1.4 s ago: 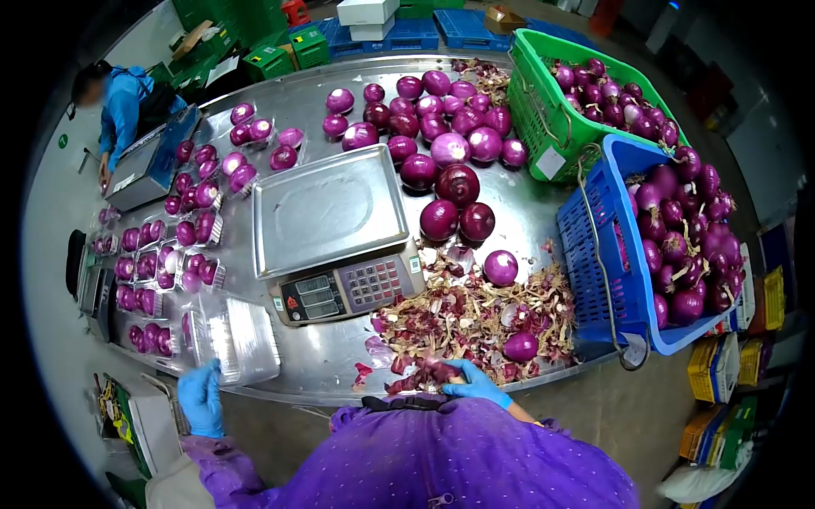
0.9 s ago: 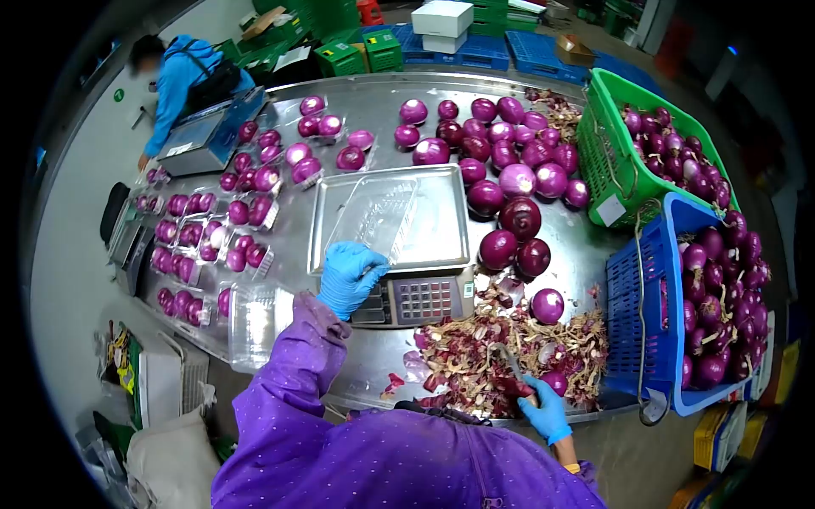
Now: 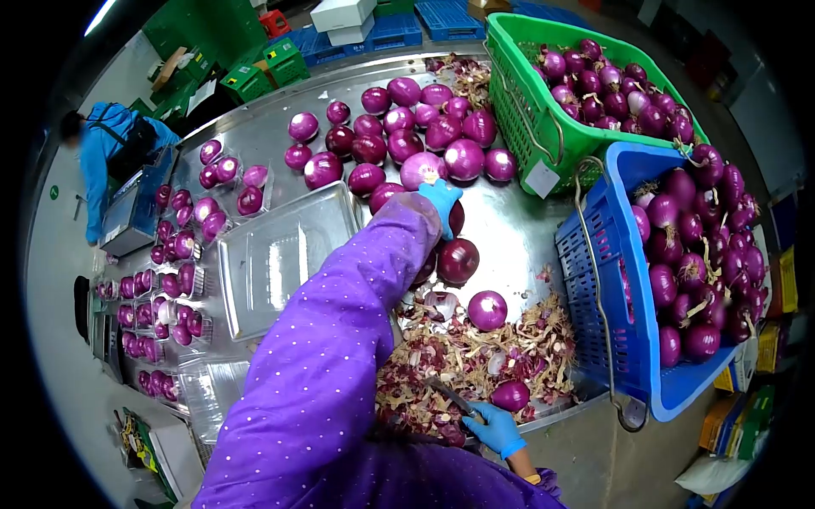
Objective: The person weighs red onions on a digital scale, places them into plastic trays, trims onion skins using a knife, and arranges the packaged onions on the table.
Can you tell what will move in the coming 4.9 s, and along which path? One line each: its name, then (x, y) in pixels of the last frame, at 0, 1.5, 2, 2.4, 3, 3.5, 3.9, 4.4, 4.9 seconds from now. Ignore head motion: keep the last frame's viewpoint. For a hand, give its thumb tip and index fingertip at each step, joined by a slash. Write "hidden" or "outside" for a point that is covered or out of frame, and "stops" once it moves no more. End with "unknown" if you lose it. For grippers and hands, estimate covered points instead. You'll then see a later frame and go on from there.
knife: (453, 398) (460, 383) (465, 390) (454, 383) (453, 377) (464, 385) (475, 384) (317, 409) (243, 399)
clear plastic tray: (303, 261) (303, 261) (303, 261) (285, 260) (189, 271) (221, 274) (211, 287) stops
large dark red onion: (444, 216) (239, 291) (239, 291) (251, 275) (180, 270) (215, 270) (211, 284) stops
stack of clear plastic trays: (214, 397) (214, 397) (214, 397) (214, 397) (214, 397) (214, 397) (214, 397) (208, 412) (221, 424)
left hand: (448, 239)/(456, 189) (206, 268)/(192, 222) (280, 286)/(253, 219) (285, 287)/(248, 237) (189, 265)/(174, 250) (224, 264)/(205, 244) (175, 342)/(162, 315) (209, 426)/(216, 409) (230, 419)/(243, 406)
right hand: (465, 420)/(469, 407) (464, 406)/(469, 400) (464, 416)/(467, 408) (453, 404)/(454, 395) (451, 403)/(451, 393) (460, 407)/(465, 392) (465, 395)/(469, 394) (293, 410)/(298, 397) (252, 426)/(249, 387)

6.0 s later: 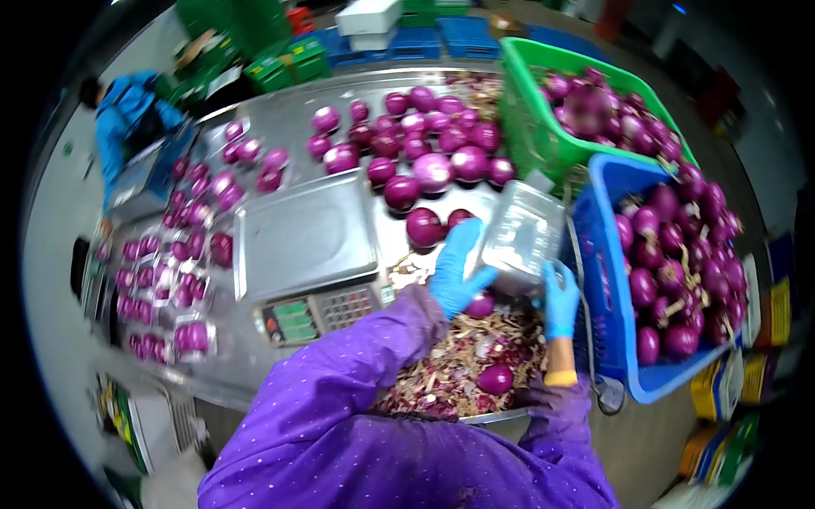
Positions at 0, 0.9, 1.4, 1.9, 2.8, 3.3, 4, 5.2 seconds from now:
knife: hidden hidden hidden (529, 392) (519, 390) (547, 393) (506, 371) (485, 378)
clear plastic tray: hidden hidden hidden (484, 186) hidden hidden (309, 239) (309, 239)
large bright purple onion: hidden hidden hidden hidden (699, 352) (714, 347) (466, 353) (480, 391)
left hand: (490, 269)/(484, 228) (512, 262)/(511, 262) (508, 265)/(506, 264) (479, 260)/(483, 257) (666, 349)/(703, 354) (690, 361)/(731, 330) (479, 381)/(454, 314) (488, 418)/(471, 354)
right hand: (545, 267)/(548, 264) (525, 389)/(519, 385) (517, 401)/(513, 392) (510, 406)/(507, 397) (515, 414)/(518, 404) (542, 416)/(543, 409) (507, 380)/(516, 369) (512, 397)/(518, 389)

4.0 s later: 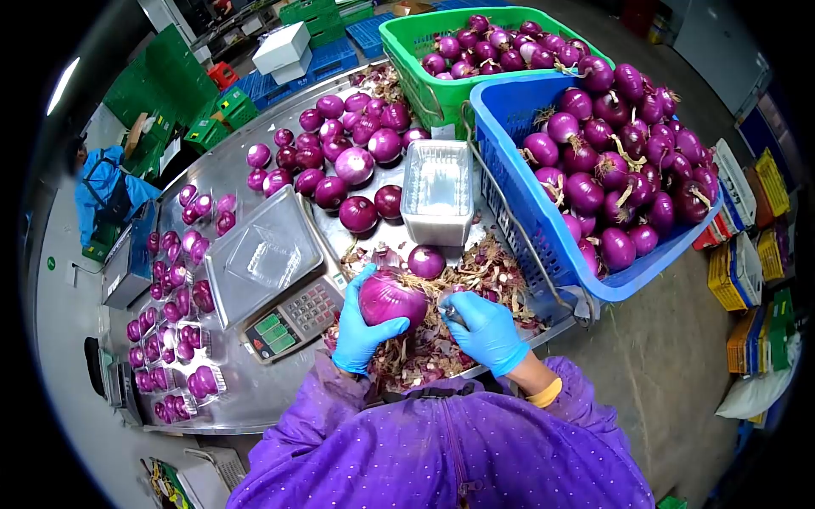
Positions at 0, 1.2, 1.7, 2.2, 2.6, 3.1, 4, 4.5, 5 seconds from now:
knife: (443, 309) (444, 329) (485, 316) (441, 322) (430, 299) (497, 322) (459, 338) (441, 346) (440, 325)
large bright purple onion: (392, 300) (430, 338) (399, 326) (409, 318) (408, 308) (321, 294) (245, 262) (255, 254) (247, 255)
left hand: (408, 322)/(375, 270) (443, 362)/(412, 306) (403, 355)/(377, 284) (393, 321)/(406, 300) (406, 334)/(398, 276) (335, 318)/(298, 264) (179, 306)/(168, 292) (273, 262)/(252, 224) (262, 270)/(236, 236)
right hand: (449, 318)/(452, 304) (481, 341)/(483, 331) (468, 329)/(471, 313) (422, 342)/(428, 285) (456, 326)/(458, 310) (489, 333)/(491, 325) (452, 349)/(450, 341) (434, 356)/(435, 349) (435, 339)/(436, 331)

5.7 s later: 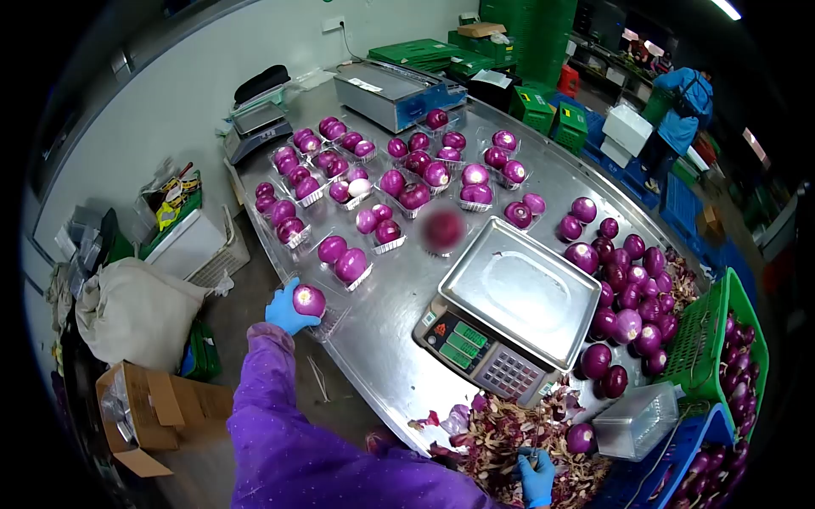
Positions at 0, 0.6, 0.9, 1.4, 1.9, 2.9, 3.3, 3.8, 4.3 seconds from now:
knife: (531, 456) (497, 415) hidden hidden hidden hidden hidden hidden hidden
clear plastic tray: (443, 233) (443, 233) (443, 233) (443, 233) (443, 233) (443, 233) (443, 233) (444, 232) (478, 198)
large dark red onion: (443, 230) (443, 230) (443, 230) (443, 230) (443, 230) (443, 230) (443, 230) (444, 229) (477, 195)
clear plastic tray: (312, 309) (333, 261) (326, 258) (320, 255) (320, 255) (324, 263) (390, 202) (403, 193) (403, 193)
large bright purple onion: (307, 302) (331, 254) (322, 250) (320, 253) (320, 253) (318, 257) (389, 196) (400, 189) (400, 189)
tray of two purple onions: (343, 258) (343, 258) (343, 258) (368, 231) (405, 196) (427, 170) stops
tray of three small onions: (378, 223) (378, 223) (378, 223) (378, 223) (430, 179) (453, 156) stops
tray of two purple onions: (404, 190) (404, 190) (404, 190) (404, 190) (439, 157) (462, 139) stops
tray of two red onions: (427, 168) (427, 168) (427, 168) (427, 168) (455, 142) (477, 125) stops
left hand: (319, 321)/(295, 277) (344, 273)/(319, 235) (347, 261)/(322, 224) (385, 262)/(364, 217) (418, 218)/(405, 183) (336, 275)/(305, 240) (400, 209)/(379, 180) (451, 254)/(443, 207) (486, 218)/(477, 176)
right hand: (519, 459)/(521, 453) (487, 418)/(491, 419) (498, 412)/(500, 412) (496, 410)/(499, 410) (495, 411)/(506, 418) (499, 414)/(501, 411) (501, 421)/(504, 416) (503, 432)/(508, 424) (507, 429)/(511, 424)

